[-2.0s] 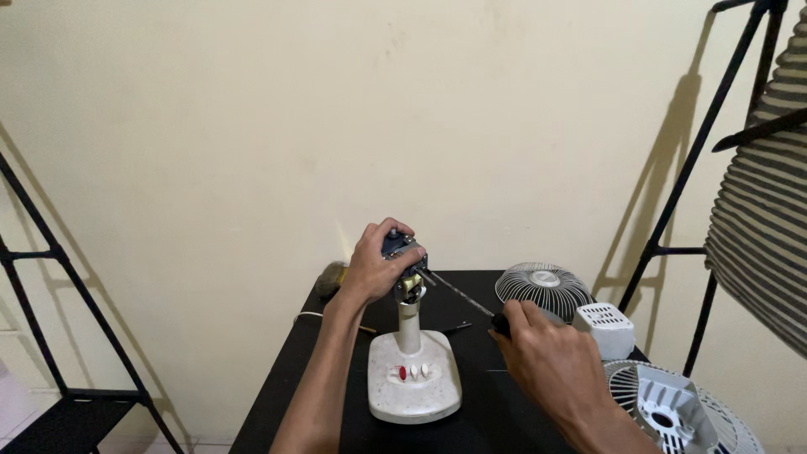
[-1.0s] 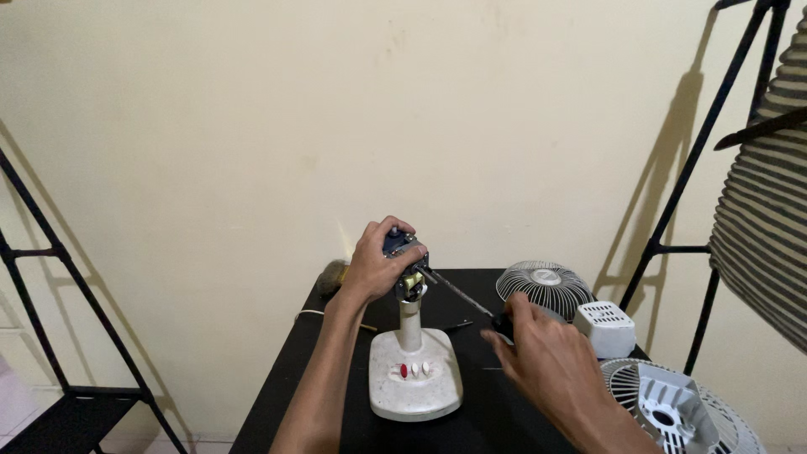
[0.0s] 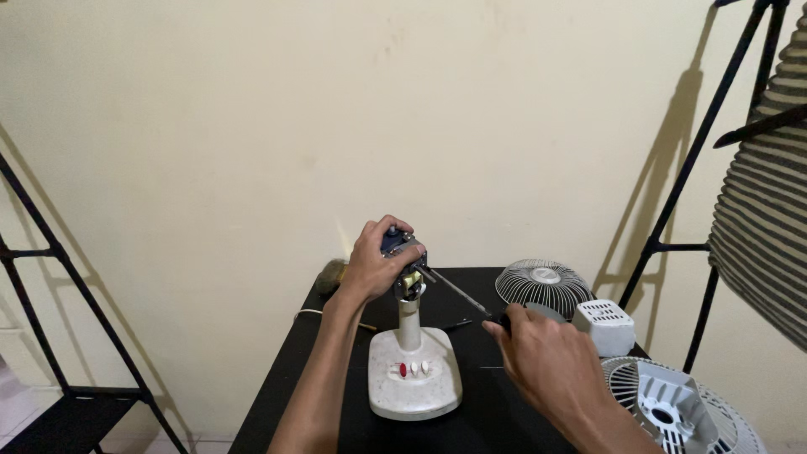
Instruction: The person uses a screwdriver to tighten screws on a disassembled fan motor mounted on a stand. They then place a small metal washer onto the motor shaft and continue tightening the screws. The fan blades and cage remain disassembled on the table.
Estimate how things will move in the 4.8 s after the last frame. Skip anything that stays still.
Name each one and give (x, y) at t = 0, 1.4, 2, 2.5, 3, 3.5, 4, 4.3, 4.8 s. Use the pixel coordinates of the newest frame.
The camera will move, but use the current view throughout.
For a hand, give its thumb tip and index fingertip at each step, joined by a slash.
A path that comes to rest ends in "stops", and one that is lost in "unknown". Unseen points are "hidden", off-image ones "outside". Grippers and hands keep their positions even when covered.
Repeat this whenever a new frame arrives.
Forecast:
black and red screwdriver: (487, 313) (485, 313) (487, 311) (486, 315) (486, 312) (487, 313) (488, 312) (488, 312) (526, 357)
left hand: (424, 250)/(410, 236) (423, 249)/(409, 234) (424, 249)/(409, 236) (425, 250)/(410, 236) (424, 248)/(410, 235) (426, 248)/(411, 233) (425, 249)/(411, 234) (424, 246)/(409, 230) (417, 244)/(397, 219)
right hand: (488, 328)/(515, 332) (493, 343)/(508, 307) (495, 334)/(520, 326) (489, 340)/(514, 329) (489, 334)/(510, 324) (494, 339)/(510, 327) (491, 331)/(509, 325) (492, 334)/(514, 324) (538, 383)/(537, 364)

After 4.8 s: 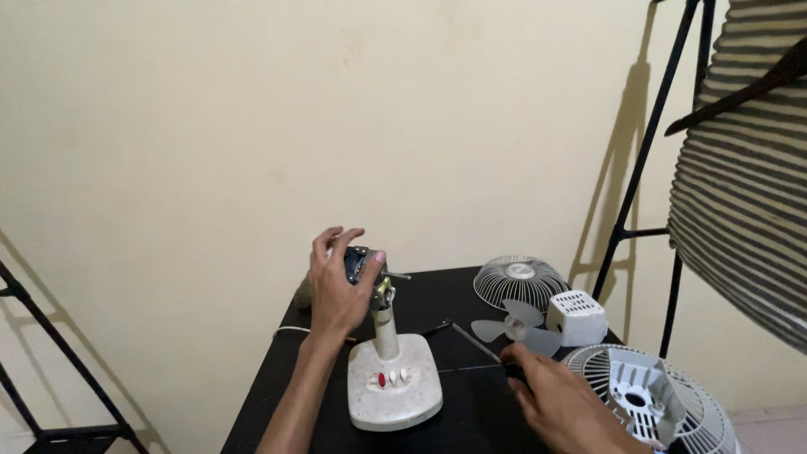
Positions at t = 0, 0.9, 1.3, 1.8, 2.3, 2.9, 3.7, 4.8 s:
black and red screwdriver: (497, 358) (490, 408) (486, 403) (483, 408) (489, 422) stops
left hand: (382, 256)/(361, 232) (469, 415)/(476, 356) (476, 440)/(486, 410) (478, 433)/(485, 409) (476, 435)/(482, 409) (473, 433)/(479, 410) outside/(545, 450) outside
right hand: (509, 383)/(508, 363) (508, 445)/(503, 393) (510, 450)/(503, 402) outside/(504, 413) (540, 435)/(552, 400) outside outside/(626, 440) outside

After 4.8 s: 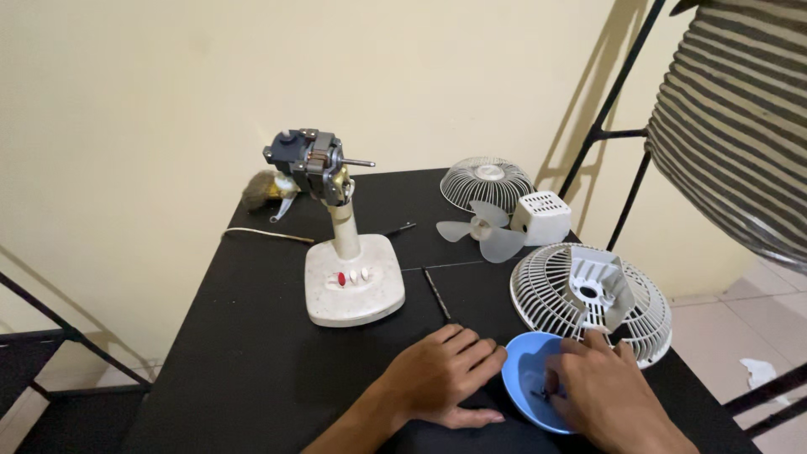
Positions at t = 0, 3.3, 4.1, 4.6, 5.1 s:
right hand: (561, 407)/(559, 382) (347, 308)/(355, 295) (327, 218)/(349, 198) (318, 209)/(329, 201) (322, 208)/(325, 206)

